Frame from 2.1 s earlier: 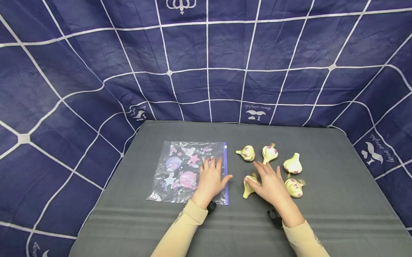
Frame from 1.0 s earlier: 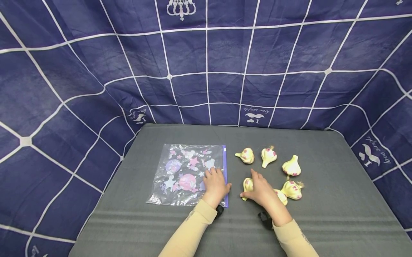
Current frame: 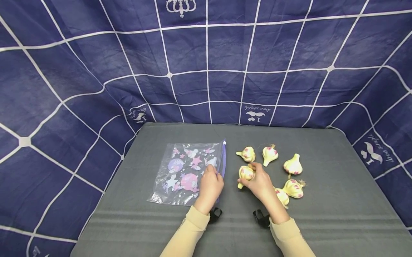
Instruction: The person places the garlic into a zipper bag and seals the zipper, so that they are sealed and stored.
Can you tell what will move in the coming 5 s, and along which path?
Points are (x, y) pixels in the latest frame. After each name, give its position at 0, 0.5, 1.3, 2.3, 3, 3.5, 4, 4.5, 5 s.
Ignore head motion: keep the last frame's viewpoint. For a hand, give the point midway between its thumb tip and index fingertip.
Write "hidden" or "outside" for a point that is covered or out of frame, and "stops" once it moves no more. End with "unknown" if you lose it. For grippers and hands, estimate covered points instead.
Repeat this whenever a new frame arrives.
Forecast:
garlic bulb: (246, 173) (236, 158) (223, 160) (213, 164) (210, 161) stops
right hand: (245, 173) (234, 158) (219, 161) (209, 168) (229, 156) (246, 148) (247, 149) stops

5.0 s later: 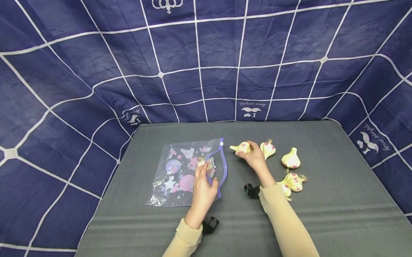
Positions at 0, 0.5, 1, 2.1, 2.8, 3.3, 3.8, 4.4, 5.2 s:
garlic bulb: (243, 148) (236, 154) (223, 164) (212, 169) stops
right hand: (242, 148) (234, 154) (219, 165) (206, 168) (210, 167) (229, 167) (270, 175) (283, 188) (276, 191)

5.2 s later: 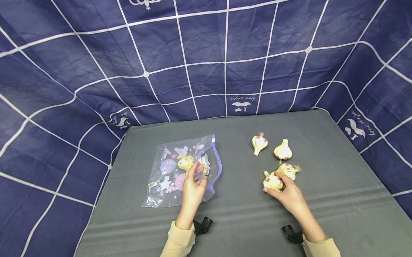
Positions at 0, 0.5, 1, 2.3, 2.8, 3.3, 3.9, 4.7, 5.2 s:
garlic bulb: (273, 183) (272, 183) (271, 184) (244, 156) (231, 153) (219, 156) (216, 162) (214, 166) (210, 167)
right hand: (270, 183) (268, 183) (268, 184) (240, 157) (228, 153) (215, 156) (211, 163) (209, 167) (205, 169)

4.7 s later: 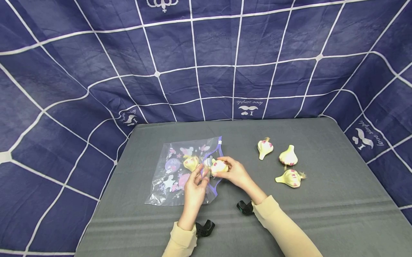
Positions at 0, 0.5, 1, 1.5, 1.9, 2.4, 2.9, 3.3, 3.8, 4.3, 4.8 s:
garlic bulb: (219, 168) (216, 168) (212, 167) (208, 168) stops
right hand: (214, 168) (210, 170) (204, 170) (202, 174) (205, 167) (213, 163) (229, 161) (254, 162) (288, 166) (293, 174) (290, 176)

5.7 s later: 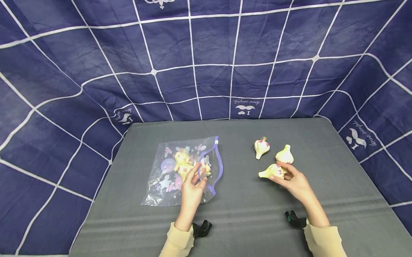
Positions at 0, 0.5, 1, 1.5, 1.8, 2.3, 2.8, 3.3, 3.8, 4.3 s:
garlic bulb: (274, 172) (256, 167) (239, 161) (224, 164) (221, 165) (216, 170) (211, 170) (208, 169) stops
right hand: (274, 171) (255, 166) (237, 160) (221, 164) (217, 164) (210, 170) (204, 171) (202, 171) stops

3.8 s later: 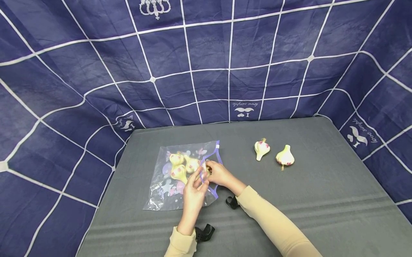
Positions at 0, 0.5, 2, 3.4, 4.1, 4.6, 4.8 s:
right hand: (203, 176) (201, 175) (264, 162) (287, 155) stops

